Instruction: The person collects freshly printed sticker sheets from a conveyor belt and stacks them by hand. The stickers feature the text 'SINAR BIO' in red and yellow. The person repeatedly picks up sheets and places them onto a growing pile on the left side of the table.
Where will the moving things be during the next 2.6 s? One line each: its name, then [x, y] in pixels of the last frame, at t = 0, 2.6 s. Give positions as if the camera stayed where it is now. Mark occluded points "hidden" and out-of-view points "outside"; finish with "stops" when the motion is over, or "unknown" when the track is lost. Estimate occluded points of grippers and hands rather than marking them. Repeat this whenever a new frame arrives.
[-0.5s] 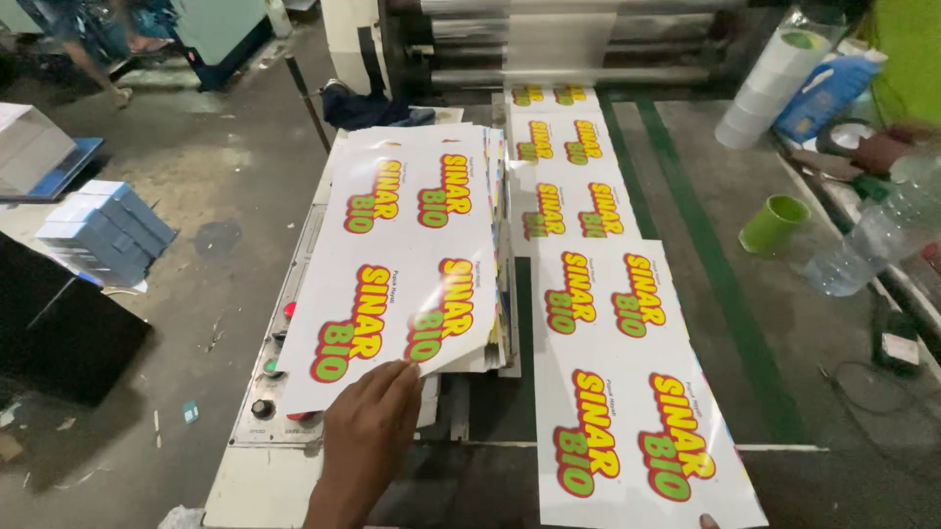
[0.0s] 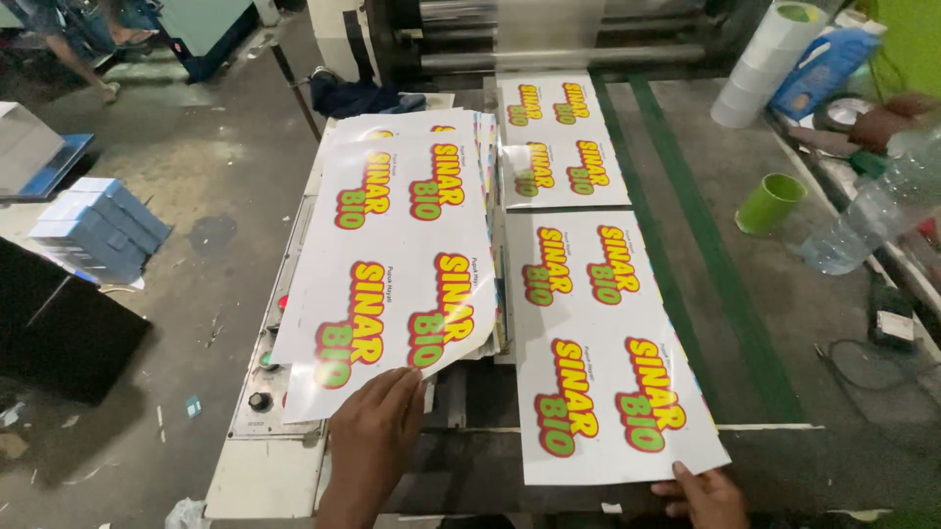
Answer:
SINAR BIO sticker sheet: [606, 341] [562, 147]
SINAR BIO sticker sheet: [397, 264] [606, 352]

